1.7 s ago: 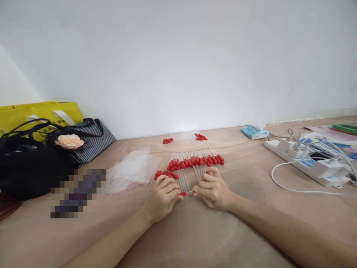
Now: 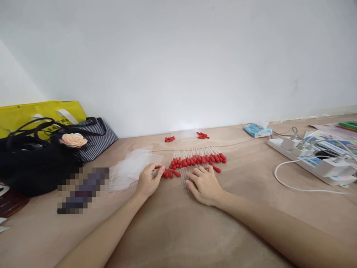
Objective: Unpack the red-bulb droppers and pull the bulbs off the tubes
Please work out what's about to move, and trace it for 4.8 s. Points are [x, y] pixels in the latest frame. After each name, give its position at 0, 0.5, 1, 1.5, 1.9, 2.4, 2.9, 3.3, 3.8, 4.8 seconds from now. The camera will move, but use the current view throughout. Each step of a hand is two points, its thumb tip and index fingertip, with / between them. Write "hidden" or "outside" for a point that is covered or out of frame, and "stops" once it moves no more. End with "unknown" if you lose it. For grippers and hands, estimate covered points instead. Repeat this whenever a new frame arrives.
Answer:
red dropper bulb: hidden [169, 160] [164, 156] [184, 187] [185, 191] [187, 196] [159, 170] [163, 167] [160, 172] hidden
clear dropper tube: hidden hidden [166, 149] [195, 186] [193, 190] [195, 194] [199, 176] [195, 169] [190, 181] hidden
left hand: [164, 168]/[163, 168] [176, 166]/[170, 164] [165, 160]/[162, 164] [178, 188]/[180, 188] [185, 194]/[187, 189] [184, 197]/[184, 197] [157, 174]/[161, 168] [163, 169]/[160, 167] [168, 167]/[166, 168] [174, 178]/[174, 178]
right hand: [189, 181]/[187, 176] [210, 170]/[204, 171] [208, 173]/[204, 169] [198, 189]/[193, 181] [197, 190]/[193, 188] [200, 194]/[198, 194] [208, 178]/[202, 175] [202, 174]/[196, 171] [192, 178]/[192, 179] [203, 180]/[201, 165]

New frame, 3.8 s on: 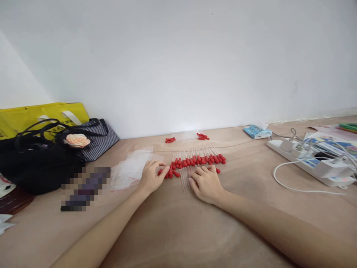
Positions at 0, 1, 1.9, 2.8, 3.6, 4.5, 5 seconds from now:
red dropper bulb: hidden [175, 175] [185, 192] [160, 166] [160, 172] hidden hidden
clear dropper tube: hidden [188, 174] [193, 190] [200, 171] [194, 178] hidden hidden
red dropper bulb: hidden hidden hidden hidden hidden [172, 157] [182, 182]
clear dropper tube: hidden hidden hidden hidden hidden [177, 152] [190, 182]
left hand: [168, 167]/[166, 168] [174, 178]/[174, 178] [185, 192]/[184, 193] [162, 170]/[162, 163] [167, 168]/[166, 167] [174, 160]/[170, 163] [179, 185]/[178, 189]
right hand: [191, 178]/[192, 179] [202, 180]/[201, 165] [198, 191]/[194, 190] [204, 173]/[198, 171] [196, 177]/[195, 175] [214, 169]/[211, 167] [193, 188]/[190, 180]

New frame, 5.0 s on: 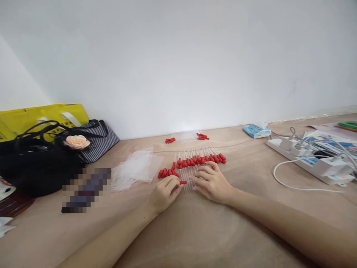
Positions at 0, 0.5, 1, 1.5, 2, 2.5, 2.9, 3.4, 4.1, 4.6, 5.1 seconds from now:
red dropper bulb: [183, 182] [184, 188] [174, 185] [163, 168] [165, 173] hidden hidden hidden hidden hidden hidden
clear dropper tube: [191, 182] [191, 188] [199, 182] [198, 170] [193, 179] hidden hidden hidden hidden hidden hidden
red dropper bulb: [173, 165] [173, 165] [173, 165] [173, 165] [173, 165] [174, 164] [178, 176] [183, 187] [185, 192] [169, 177] [164, 167]
clear dropper tube: hidden hidden [174, 157] [174, 157] [174, 157] [182, 166] [189, 175] [191, 187] [192, 191] [202, 170] [197, 170]
left hand: [180, 185]/[178, 189] [186, 190]/[186, 187] [176, 186]/[179, 186] [165, 169]/[164, 164] [168, 165]/[166, 165] [176, 159]/[172, 162] [177, 177]/[178, 177] [185, 190]/[186, 186] [185, 192]/[183, 195] [165, 179]/[170, 176] [165, 169]/[163, 166]
right hand: [194, 188]/[191, 180] [193, 188]/[193, 188] [202, 182]/[201, 182] [202, 171]/[198, 170] [191, 182]/[194, 178] [198, 177]/[199, 170] [202, 177]/[202, 161] [195, 188]/[190, 184] [198, 191]/[196, 192] [208, 174]/[203, 171] [199, 172]/[195, 172]

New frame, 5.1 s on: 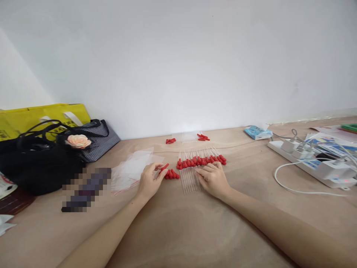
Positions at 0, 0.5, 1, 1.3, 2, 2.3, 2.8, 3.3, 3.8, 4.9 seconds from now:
clear dropper tube: [197, 170] [193, 179] hidden hidden hidden hidden hidden hidden hidden hidden
pile of loose red bulbs: [171, 175] [169, 175] [170, 172] [168, 167] [167, 163] stops
red dropper bulb: hidden hidden hidden hidden [179, 164] [179, 164] [178, 162] [176, 163] [182, 176] [185, 191]
clear dropper tube: hidden hidden hidden hidden hidden hidden hidden [181, 154] [192, 172] [193, 190]
left hand: [165, 170]/[163, 166] [175, 178]/[172, 167] [178, 175]/[178, 174] [173, 171]/[175, 171] [171, 166]/[172, 159] [176, 171]/[175, 168] [181, 162]/[180, 162] [174, 167]/[174, 168] [177, 177]/[180, 179] [180, 192]/[181, 196]
right hand: [200, 173]/[195, 173] [190, 185]/[195, 177] [201, 177]/[201, 172] [204, 173]/[204, 170] [213, 169]/[217, 169] [212, 180]/[214, 170] [211, 174]/[212, 171] [213, 167]/[211, 163] [199, 184]/[196, 171] [197, 191]/[196, 190]

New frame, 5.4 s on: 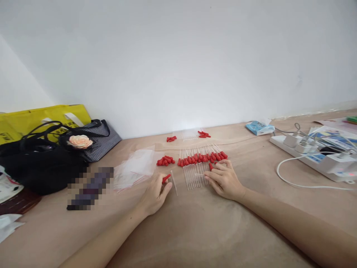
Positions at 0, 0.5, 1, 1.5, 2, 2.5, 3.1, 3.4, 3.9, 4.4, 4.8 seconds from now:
red dropper bulb: [166, 178] [177, 171] [154, 155] [155, 163] hidden hidden hidden hidden hidden hidden hidden
clear dropper tube: [201, 176] [186, 172] [182, 178] hidden hidden hidden hidden hidden hidden hidden hidden
clear dropper tube: [174, 182] [183, 180] hidden hidden hidden hidden hidden hidden hidden hidden hidden
red dropper bulb: hidden hidden [179, 163] [179, 163] [179, 163] [180, 160] [184, 183] [186, 187] [185, 190] [171, 182] [155, 162]
clear dropper tube: hidden hidden hidden hidden hidden hidden [193, 183] [194, 186] [193, 190] [202, 181] [196, 172]
left hand: [169, 183]/[169, 182] [178, 177]/[179, 175] [153, 157]/[155, 159] [152, 158]/[153, 165] [176, 160]/[173, 163] [181, 156]/[176, 157] [181, 186]/[182, 187] [186, 189]/[186, 186] [182, 190]/[183, 193] [171, 184]/[174, 186] [156, 165]/[159, 160]
right hand: [208, 177]/[204, 176] [189, 177]/[185, 175] [173, 196]/[180, 186] [177, 194]/[179, 180] [193, 179]/[193, 174] [206, 176]/[204, 175] [197, 186]/[194, 178] [197, 188]/[194, 185] [198, 190]/[198, 190] [209, 183]/[208, 183] [203, 177]/[197, 174]

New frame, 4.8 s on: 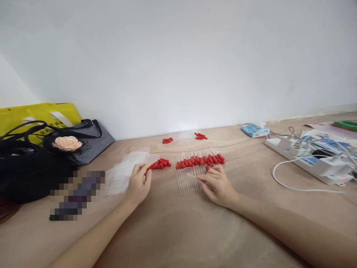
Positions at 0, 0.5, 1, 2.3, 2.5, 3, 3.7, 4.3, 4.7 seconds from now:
clear dropper tube: [193, 176] [173, 179] [176, 182] [175, 185] hidden hidden hidden hidden hidden
red dropper bulb: hidden hidden hidden [194, 165] [195, 173] [187, 183] [187, 185] [190, 193] [191, 196]
clear dropper tube: hidden hidden hidden [188, 157] [188, 164] [180, 172] [175, 181] [183, 193] [183, 198]
left hand: [151, 170]/[154, 164] [152, 165]/[150, 163] [170, 182]/[171, 179] [171, 183]/[171, 180] [172, 183]/[171, 179] [171, 182]/[171, 181] [170, 176]/[167, 173] [180, 197]/[182, 198] [178, 198]/[179, 200]
right hand: [200, 182]/[195, 179] [166, 188]/[171, 186] [176, 176]/[179, 176] [192, 167]/[192, 168] [200, 177]/[198, 176] [194, 188]/[191, 186] [198, 188]/[191, 186] [193, 193]/[189, 190] [200, 192]/[195, 195]

